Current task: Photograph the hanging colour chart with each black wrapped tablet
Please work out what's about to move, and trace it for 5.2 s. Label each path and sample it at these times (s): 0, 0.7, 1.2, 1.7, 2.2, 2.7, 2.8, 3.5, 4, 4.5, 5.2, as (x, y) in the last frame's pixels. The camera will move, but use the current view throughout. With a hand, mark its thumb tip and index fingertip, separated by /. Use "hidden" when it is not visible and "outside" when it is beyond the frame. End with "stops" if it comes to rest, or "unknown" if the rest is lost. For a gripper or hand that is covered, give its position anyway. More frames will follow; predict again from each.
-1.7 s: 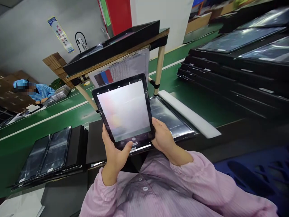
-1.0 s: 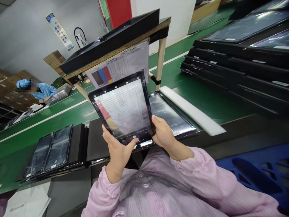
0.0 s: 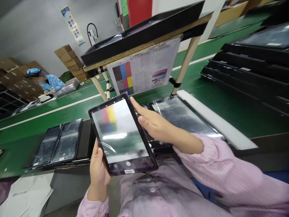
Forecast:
black tablet in clear wrap: (122, 135) (110, 140) stops
black tablet in clear wrap: (154, 140) (143, 128) (162, 145) (146, 119) (145, 113) (145, 113) (148, 116) (153, 129) (147, 132) (172, 147) (172, 147)
black tablet in clear wrap: (185, 119) (185, 119) (185, 119) (185, 119) (185, 119) (185, 119) (185, 119) (185, 119) (183, 124) (205, 127) (158, 113)
left hand: (100, 146)/(97, 137) (129, 168)/(133, 166) (134, 165)/(140, 158) (128, 145)/(124, 133) (151, 139)/(117, 126) (146, 140)/(119, 127) (134, 141)/(118, 128) (124, 137)/(116, 129) (127, 130)/(121, 123) (177, 134)/(164, 121) (153, 140)/(123, 123)
right hand: (137, 116)/(133, 95) (141, 94)/(145, 101) (174, 97)/(171, 89) (189, 92)/(164, 95) (183, 89)/(161, 95) (184, 89)/(160, 94) (184, 91)/(161, 92) (176, 106)/(165, 89) (180, 95)/(176, 100) (206, 90)/(199, 89) (197, 85)/(172, 75)

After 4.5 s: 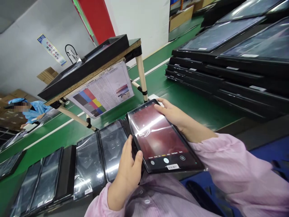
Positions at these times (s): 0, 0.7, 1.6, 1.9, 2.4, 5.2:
black tablet in clear wrap: (160, 137) (104, 143) (99, 139) (105, 133) (98, 132) (100, 183)
left hand: (138, 150)/(130, 137) (110, 168)/(87, 153) unknown
right hand: (154, 103)/(153, 100) (120, 117)/(114, 101) (121, 116)/(113, 123) unknown

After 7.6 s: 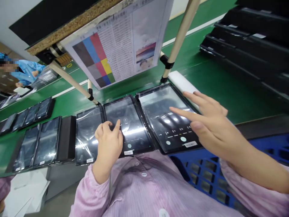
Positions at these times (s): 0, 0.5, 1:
left hand: (115, 131)/(118, 121) (74, 139)/(78, 132) (83, 141)/(88, 133)
right hand: (191, 122)/(169, 111) (158, 125)/(150, 119) (136, 125)/(132, 124)

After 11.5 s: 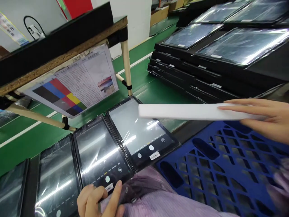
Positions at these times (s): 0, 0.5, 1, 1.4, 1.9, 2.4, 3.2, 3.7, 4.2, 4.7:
black tablet in clear wrap: (56, 180) (56, 180) (56, 180) (56, 180) (56, 180) (56, 180) (69, 152) (85, 144) (85, 141) (82, 136)
long white foam strip: (201, 112) (179, 118) (162, 123) stops

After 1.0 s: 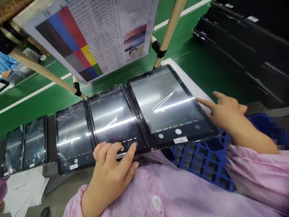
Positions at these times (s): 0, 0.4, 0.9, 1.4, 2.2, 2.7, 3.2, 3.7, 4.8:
black tablet in clear wrap: (74, 137) (74, 137) (74, 137) (74, 137) (86, 119) (104, 114) (103, 112) (100, 105) (96, 94)
left hand: (132, 159)/(134, 148) (108, 168)/(110, 152) (82, 171)/(84, 160) (48, 156)/(51, 145) (44, 174)/(45, 153) (114, 164)/(47, 178) (116, 155)/(54, 181) (115, 150)/(54, 170) (115, 143)/(57, 157)
right hand: (199, 103)/(200, 99) (198, 123)/(201, 95) unknown

